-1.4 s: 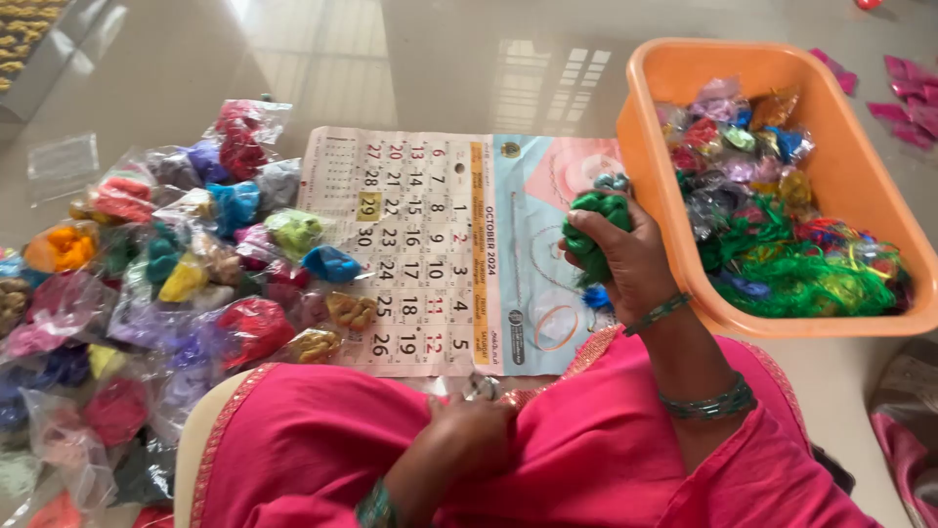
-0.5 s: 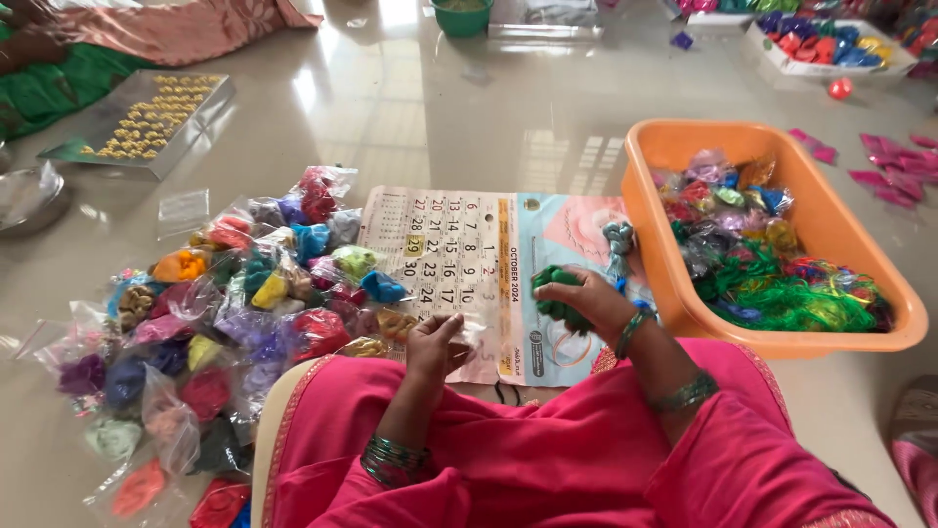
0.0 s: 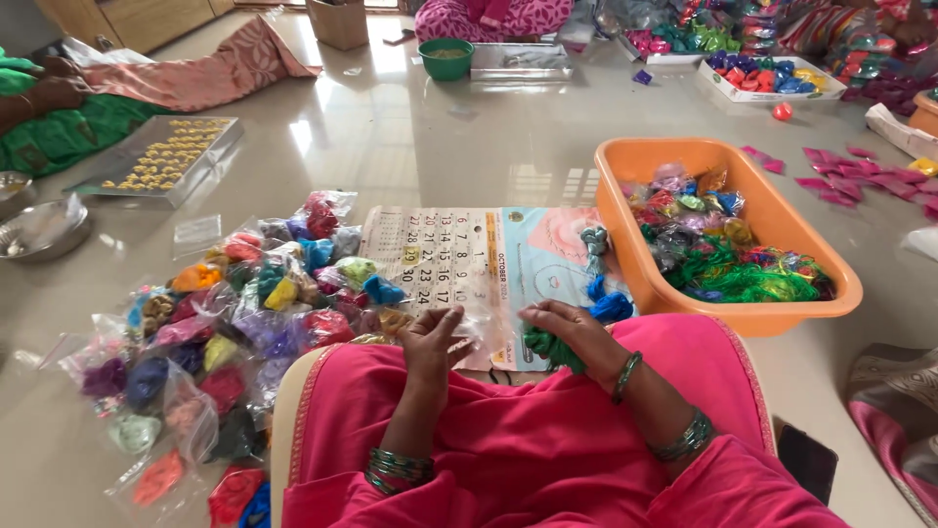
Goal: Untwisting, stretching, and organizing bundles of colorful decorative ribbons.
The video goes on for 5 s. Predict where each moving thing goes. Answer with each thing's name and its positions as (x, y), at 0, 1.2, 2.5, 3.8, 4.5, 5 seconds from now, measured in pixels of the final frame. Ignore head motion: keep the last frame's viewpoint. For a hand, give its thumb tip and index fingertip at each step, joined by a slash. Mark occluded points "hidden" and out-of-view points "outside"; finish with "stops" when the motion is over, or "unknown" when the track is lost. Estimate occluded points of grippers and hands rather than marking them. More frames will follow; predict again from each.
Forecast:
dark green thread bundle: (547, 343) (624, 342) (544, 295) (523, 322) (510, 313) (513, 319)
small clear plastic bag: (472, 323) (556, 307) (489, 300) (496, 310) (499, 325) (507, 328)
left hand: (455, 310)/(455, 314) (420, 350)/(419, 349) (473, 285)/(465, 286) (481, 302)/(481, 277) (490, 316)/(485, 284) (497, 315)/(486, 279)
right hand: (535, 314)/(520, 318) (606, 308)/(597, 313) (515, 275)/(522, 287) (500, 298)/(502, 305) (495, 302)/(499, 287) (507, 308)/(500, 298)

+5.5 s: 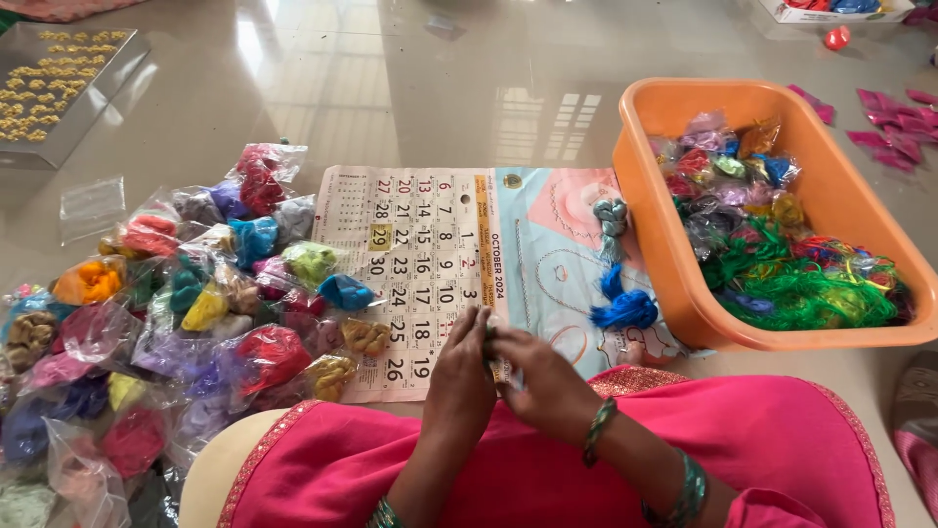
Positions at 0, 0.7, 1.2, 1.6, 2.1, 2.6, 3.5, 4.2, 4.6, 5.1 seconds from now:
dark green thread bundle: (490, 346) (498, 380) (398, 346) (390, 330) (377, 329) stops
small clear plastic bag: (506, 373) (501, 378) (385, 342) (381, 327) (363, 334) stops
bright green thread bundle: hidden hidden hidden hidden hidden hidden (599, 128) (456, 298) stops
grey-blue thread skein: hidden hidden hidden hidden hidden hidden (640, 236) (558, 323) (550, 321) (585, 266)
small clear plastic bag: hidden hidden hidden hidden hidden hidden (636, 225) (566, 311) (568, 303) (580, 254)
left hand: (483, 359)/(481, 302) (491, 383)/(500, 344) (356, 358)/(348, 323) (387, 316)/(380, 296) (435, 315)/(441, 303) (449, 313)/(453, 304) (460, 317)/(465, 311) (426, 297)/(422, 287) (433, 302)/(432, 290) (459, 318)/(464, 308)
right hand: (497, 380)/(480, 350) (508, 395)/(502, 373) (586, 292)/(586, 281) (709, 250)/(704, 253) (796, 201)/(796, 193) (694, 247)/(696, 216) (651, 216)/(643, 202) (563, 324)/(542, 286) (546, 355)/(561, 318) (589, 279)/(589, 254)

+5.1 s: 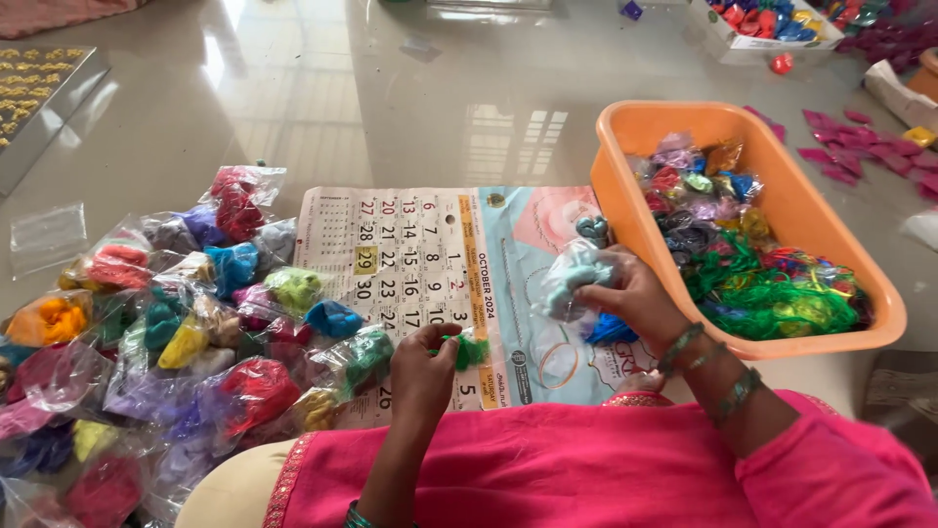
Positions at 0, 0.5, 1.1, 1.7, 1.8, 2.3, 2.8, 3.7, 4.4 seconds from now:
grey-blue thread skein: (575, 285) (580, 319) (562, 322) (562, 322) (557, 325) (559, 331) (527, 322) (500, 356) (500, 358)
small clear plastic bag: (572, 274) (588, 301) (593, 281) (585, 295) stops
left hand: (453, 339)/(456, 328) (455, 343)/(459, 335) (456, 340)/(460, 332) (453, 337)/(459, 330) (454, 337)/(460, 330) (461, 344)/(465, 336) (495, 346)/(486, 330) (499, 360)/(501, 351) (497, 366)/(495, 361)
right hand: (578, 296)/(576, 271) (583, 300)/(581, 297) (609, 272)/(610, 265) (581, 333)/(586, 326) (570, 335)/(564, 308) (564, 333)/(552, 318) (536, 324)/(532, 314) (512, 346)/(498, 347) (512, 358)/(500, 345)

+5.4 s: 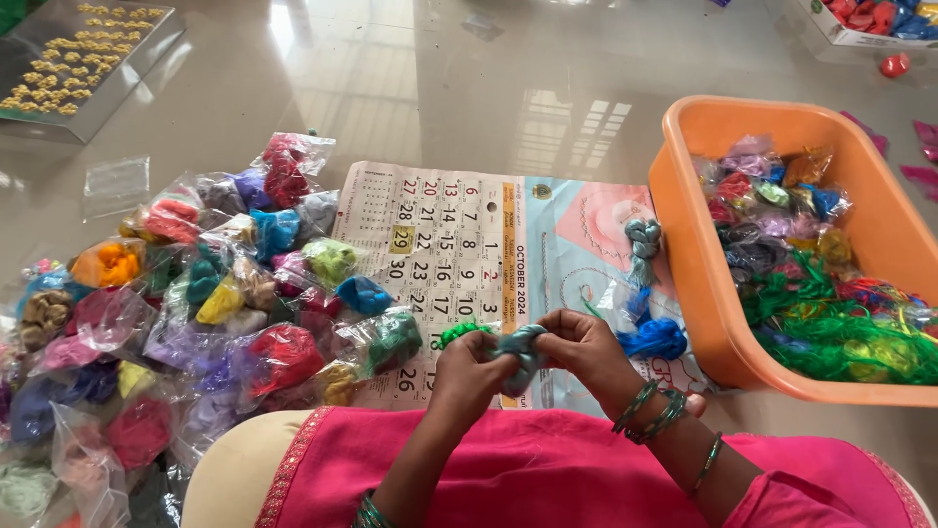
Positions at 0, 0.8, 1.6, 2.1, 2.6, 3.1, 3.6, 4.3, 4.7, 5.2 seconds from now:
grey-blue thread skein: (517, 352) (525, 360) (497, 326) (499, 327) (534, 322) (525, 331) (522, 332) (515, 357) (526, 350) (529, 356)
left hand: (511, 359)/(506, 350) (520, 352)/(530, 345) (480, 314)/(499, 315) (448, 306)/(451, 296) (513, 344)/(496, 285) (521, 362)/(520, 329) (511, 333)/(496, 317) (518, 354)/(500, 357) (515, 336)/(517, 342) (509, 327)/(514, 341)
right hand: (540, 337)/(532, 333) (543, 334)/(527, 325) (528, 333)/(510, 305) (575, 316)/(560, 297) (572, 327)/(549, 304) (567, 307)/(542, 311) (529, 349)/(523, 325) (525, 373)/(520, 340) (534, 355)/(538, 331) (548, 330)/(531, 332)

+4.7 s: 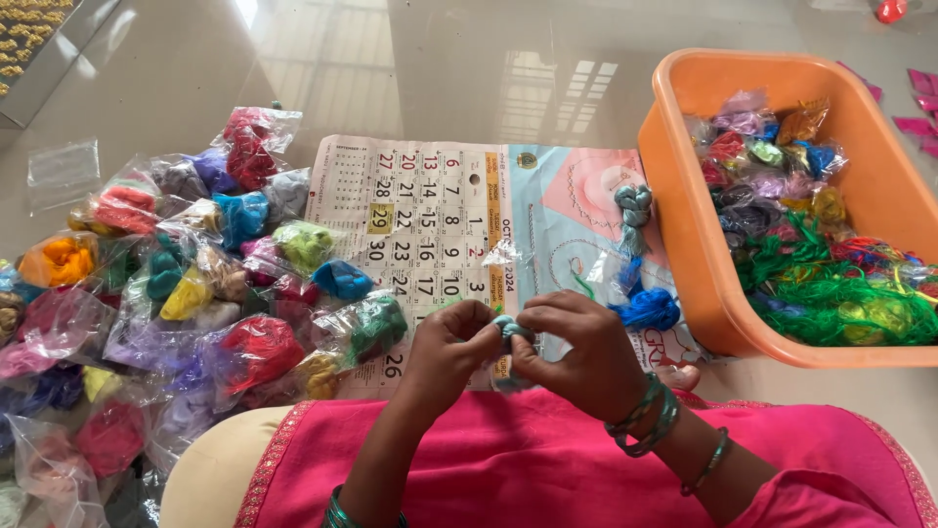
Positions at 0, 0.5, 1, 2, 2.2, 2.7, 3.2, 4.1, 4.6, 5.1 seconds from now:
grey-blue thread skein: (509, 340) (513, 345) (505, 339) (500, 324) (494, 334) (521, 315) (536, 307) (512, 311) (507, 301) (496, 339)
left hand: (498, 325)/(500, 331) (491, 316)/(497, 330) (496, 328)/(491, 321) (486, 321)/(488, 335) (487, 323)/(492, 334) (480, 317)/(487, 324) (495, 322)/(508, 325) (472, 314)/(487, 319) (474, 312)/(488, 307) (483, 318)/(492, 324)
right hand: (517, 346)/(520, 321) (532, 318)/(514, 320) (525, 329)/(510, 322) (520, 330)/(511, 303) (512, 343)/(502, 307) (551, 296)/(538, 299) (574, 282)/(552, 299) (531, 331)/(525, 294) (549, 297)/(543, 287) (526, 334)/(508, 301)

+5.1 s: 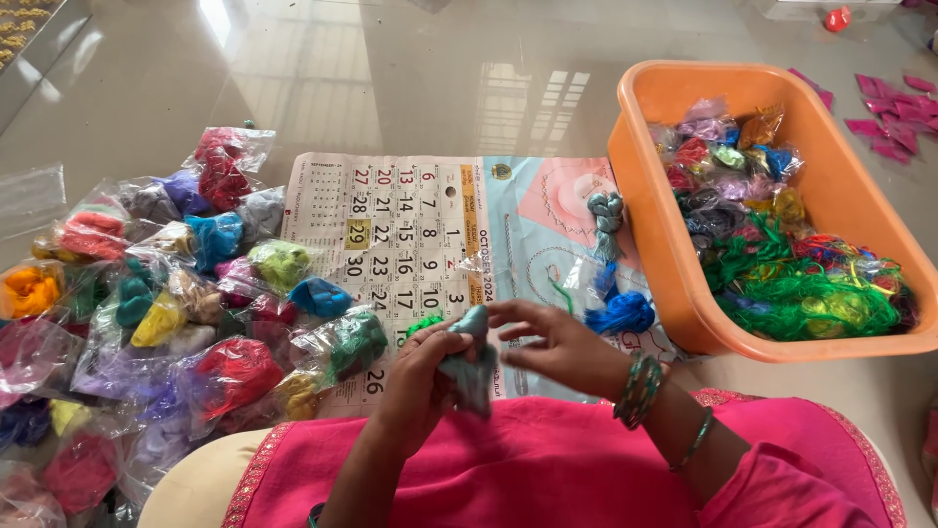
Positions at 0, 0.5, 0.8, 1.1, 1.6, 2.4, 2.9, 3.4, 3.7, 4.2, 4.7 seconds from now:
grey-blue thread skein: (472, 356) (478, 374) (464, 371) (491, 361) (579, 435) (707, 422) (589, 525) (589, 354) (585, 361) (610, 370) (753, 396)
left hand: (457, 336)/(467, 341) (464, 332)/(478, 355) (456, 336)/(477, 355) (482, 395)/(485, 381) (494, 476)/(505, 409) (368, 413)/(373, 385) (450, 522)/(413, 400) (469, 375)/(466, 362) (475, 412)/(444, 342) (565, 362)/(572, 323) (501, 460)/(470, 370)
right hand: (502, 349)/(483, 316) (503, 342)/(489, 328) (496, 396)/(490, 401) (567, 362)/(553, 360) (704, 423)/(686, 397) (774, 341)/(767, 312) (700, 462)/(672, 465) (816, 392)/(784, 359) (802, 368)/(777, 343) (898, 472)/(910, 473) outside

